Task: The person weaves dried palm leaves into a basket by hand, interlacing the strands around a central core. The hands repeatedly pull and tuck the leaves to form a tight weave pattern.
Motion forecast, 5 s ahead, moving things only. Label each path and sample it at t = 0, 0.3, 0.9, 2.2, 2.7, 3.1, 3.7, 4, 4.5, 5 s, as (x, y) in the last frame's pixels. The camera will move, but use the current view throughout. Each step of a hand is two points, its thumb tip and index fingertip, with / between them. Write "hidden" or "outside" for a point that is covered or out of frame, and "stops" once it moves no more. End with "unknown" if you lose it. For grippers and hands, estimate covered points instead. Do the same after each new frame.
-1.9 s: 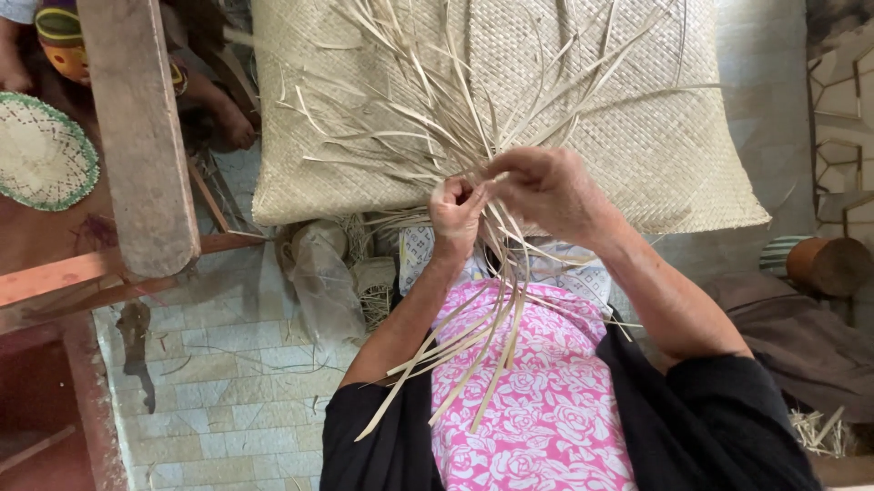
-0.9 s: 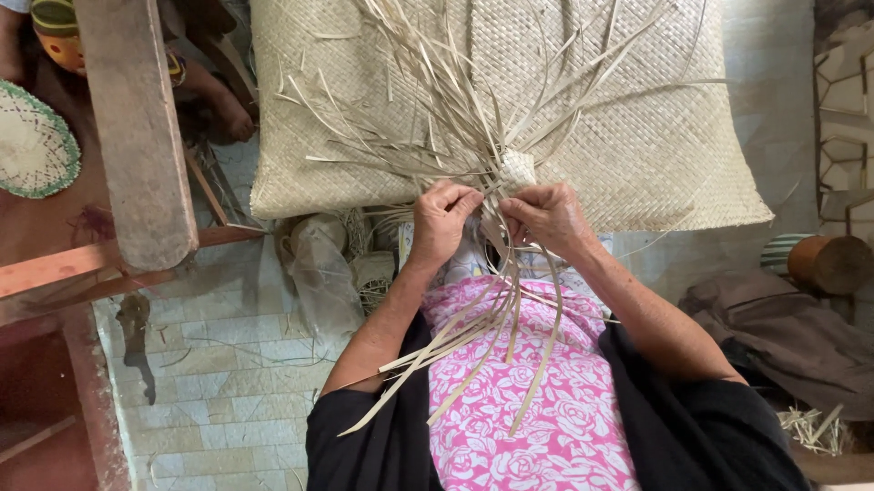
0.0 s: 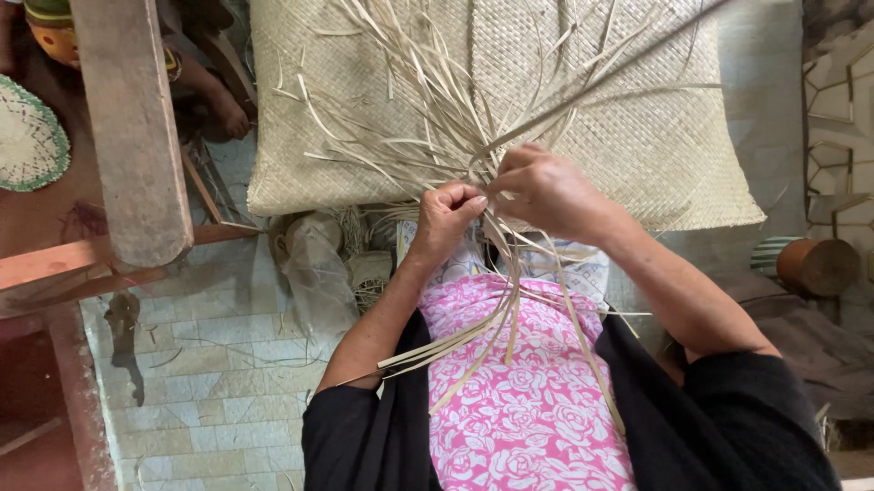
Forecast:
partly woven palm leaf basket: (496, 183) (491, 188) (491, 187) (488, 184) (493, 185) (494, 189) (487, 184) (503, 177) (496, 165) (490, 182)
left hand: (488, 201)/(488, 206) (486, 201)/(483, 204) (486, 198)/(486, 198) (490, 190)/(483, 191) (491, 186)/(491, 192) (487, 184)/(494, 188) (486, 186)/(482, 205) (507, 177)/(503, 196) (489, 176)/(485, 181) (489, 187)/(481, 193)
right hand: (493, 202)/(489, 191) (478, 192)/(479, 187) (481, 188)/(490, 185) (467, 160)/(473, 166) (480, 175)/(491, 177) (489, 183)/(488, 176) (486, 196)/(488, 196) (498, 213)/(503, 215) (504, 193)/(493, 191) (453, 144)/(458, 144)

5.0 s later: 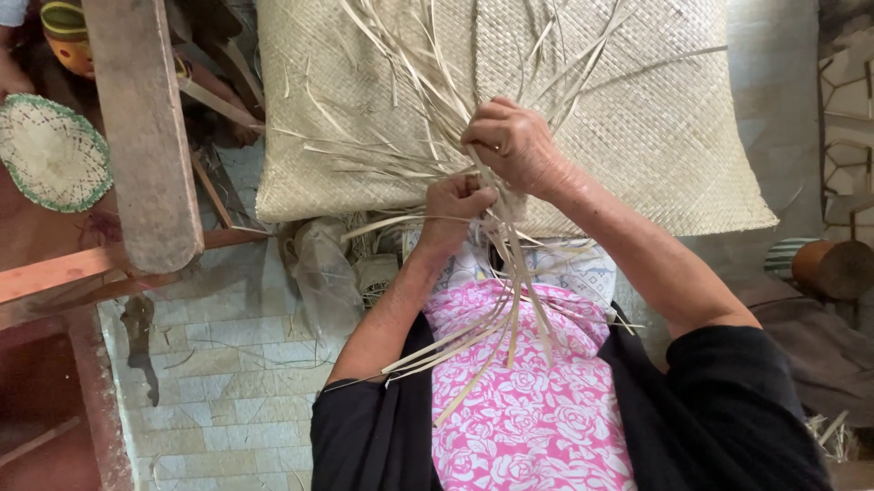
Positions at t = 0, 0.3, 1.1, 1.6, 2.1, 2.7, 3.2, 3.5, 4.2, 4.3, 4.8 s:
partly woven palm leaf basket: (501, 184) (501, 188) (510, 180) (506, 180) (509, 183) (511, 186) (519, 177) (514, 171) (509, 159) (508, 155) (513, 161)
left hand: (500, 190)/(492, 195) (505, 189)/(494, 202) (496, 186)/(489, 206) (502, 182)/(488, 192) (501, 193)/(489, 195) (437, 146)/(425, 147) (519, 195)/(510, 194) (520, 188)/(510, 178) (510, 173)/(497, 182) (505, 173)/(494, 179) (511, 177)/(498, 181)
right hand: (465, 146)/(469, 146) (494, 172)/(493, 171) (516, 227)/(516, 231) (519, 259)/(513, 275) (508, 231)/(525, 251) (498, 232)/(505, 254) (506, 223)/(514, 234) (501, 225)/(510, 231) (506, 170)/(501, 167) (503, 173)/(499, 166) (502, 178)/(510, 169)

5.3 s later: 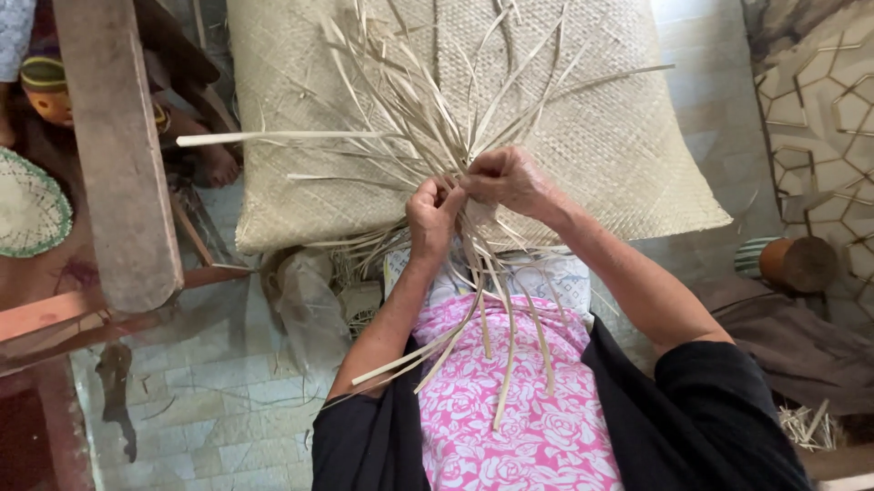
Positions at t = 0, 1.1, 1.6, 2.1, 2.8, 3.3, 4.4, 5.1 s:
partly woven palm leaf basket: (471, 183) (472, 196) (466, 194) (471, 189) (465, 204) (466, 208) (465, 203) (468, 200)
left hand: (465, 184)/(459, 195) (452, 213)/(442, 214) (461, 221)/(457, 225) (464, 221)/(463, 226) (461, 222)/(459, 222) (451, 213)/(454, 213) (463, 211)/(455, 209) (462, 212)/(464, 218)
right hand: (461, 189)/(462, 191) (477, 230)/(484, 255) (477, 224)/(482, 245) (464, 226)/(457, 221) (450, 213)/(464, 202) (449, 203)/(452, 198) (438, 179)/(442, 178) (464, 215)/(461, 194)

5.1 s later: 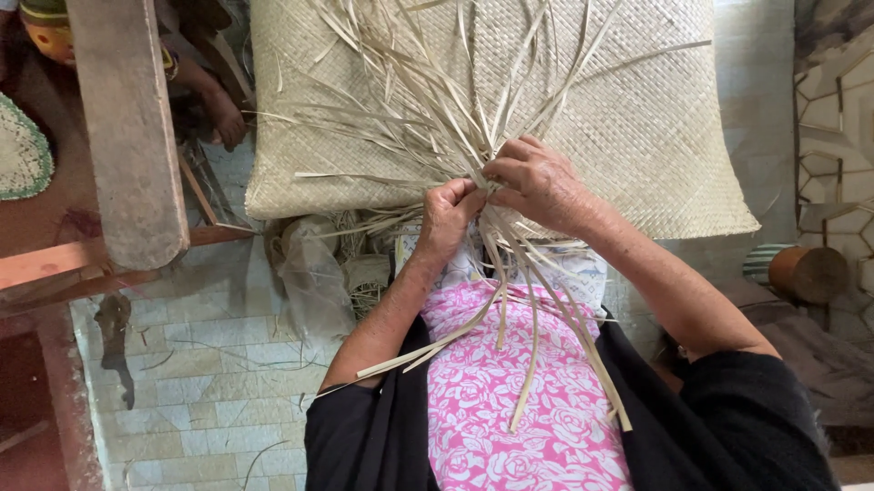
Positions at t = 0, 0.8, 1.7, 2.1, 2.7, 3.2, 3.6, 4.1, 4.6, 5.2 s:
partly woven palm leaf basket: (494, 183) (494, 186) (504, 188) (502, 188) (501, 199) (501, 200) (500, 200) (510, 198) (507, 185) (492, 188)
left hand: (486, 194)/(487, 202) (487, 190)/(489, 199) (495, 190)/(492, 205) (493, 194)/(489, 208) (494, 207)/(489, 209) (494, 197)/(489, 216) (494, 199)/(485, 213) (506, 202)/(494, 220) (526, 202)/(515, 206) (501, 195)/(491, 190)
right hand: (488, 199)/(488, 175) (499, 204)/(481, 181) (507, 212)/(504, 212) (502, 209)/(498, 210) (473, 144)/(469, 145) (497, 180)/(491, 176) (491, 183)/(491, 176) (514, 189)/(522, 184) (514, 231)/(509, 230) (496, 215)/(505, 161)

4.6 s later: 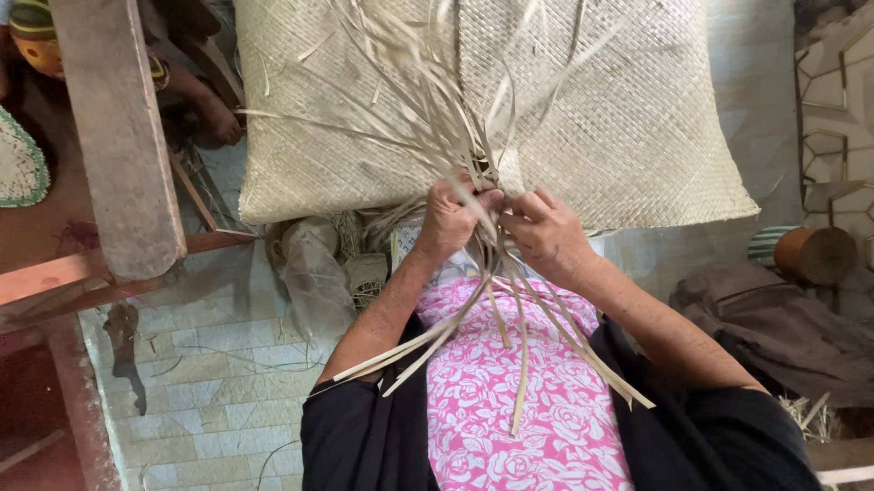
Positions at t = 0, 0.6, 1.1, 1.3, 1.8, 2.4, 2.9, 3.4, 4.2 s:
partly woven palm leaf basket: (497, 180) (482, 184) (483, 180) (480, 181) (492, 178) (495, 177) (495, 181) (495, 182) (485, 186)
left hand: (516, 196)/(506, 201) (490, 190)/(481, 186) (493, 189)/(473, 196) (494, 187)/(475, 195) (495, 178)/(483, 198) (469, 225)/(469, 243) (475, 200)/(471, 203) (480, 207)/(479, 207) (488, 201)/(488, 203)
right hand: (506, 225)/(501, 225) (487, 211)/(492, 156) (479, 191)/(470, 180) (479, 190)/(479, 181) (420, 321)/(411, 318) (498, 213)/(503, 149) (500, 216)/(508, 151) (502, 208)/(511, 157) (478, 192)/(475, 187)

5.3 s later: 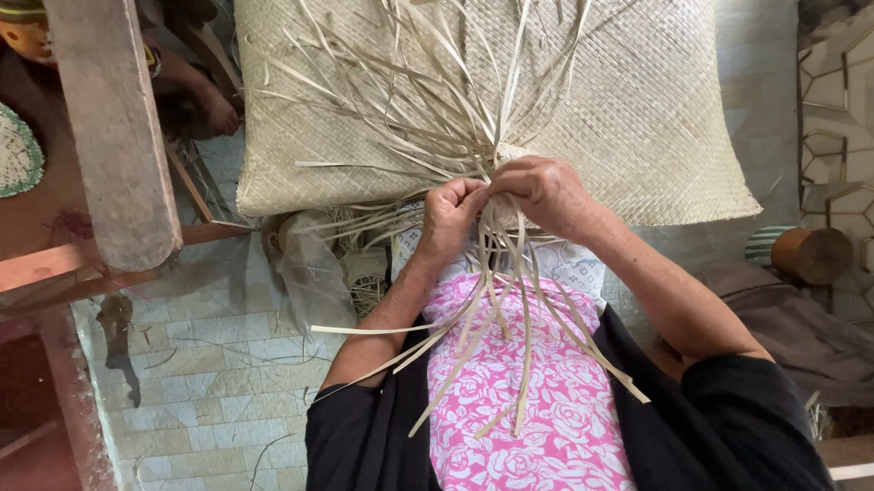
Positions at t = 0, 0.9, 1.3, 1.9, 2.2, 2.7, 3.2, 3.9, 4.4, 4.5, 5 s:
left hand: (496, 189)/(500, 191) (500, 195)/(503, 206) (497, 183)/(497, 200) (502, 203)/(486, 213) (498, 197)/(497, 211) (494, 195)/(492, 203) (501, 191)/(492, 210) (506, 191)/(495, 198) (498, 188)/(482, 192) (502, 188)/(489, 184) (495, 182)/(480, 192)
right hand: (495, 194)/(486, 194) (500, 189)/(493, 184) (505, 209)/(504, 210) (480, 166)/(475, 160) (503, 186)/(500, 181) (489, 184)/(487, 176) (509, 238)/(511, 239) (501, 236)/(508, 233) (495, 192)/(484, 178) (495, 189)/(484, 175) (474, 226)/(468, 213)

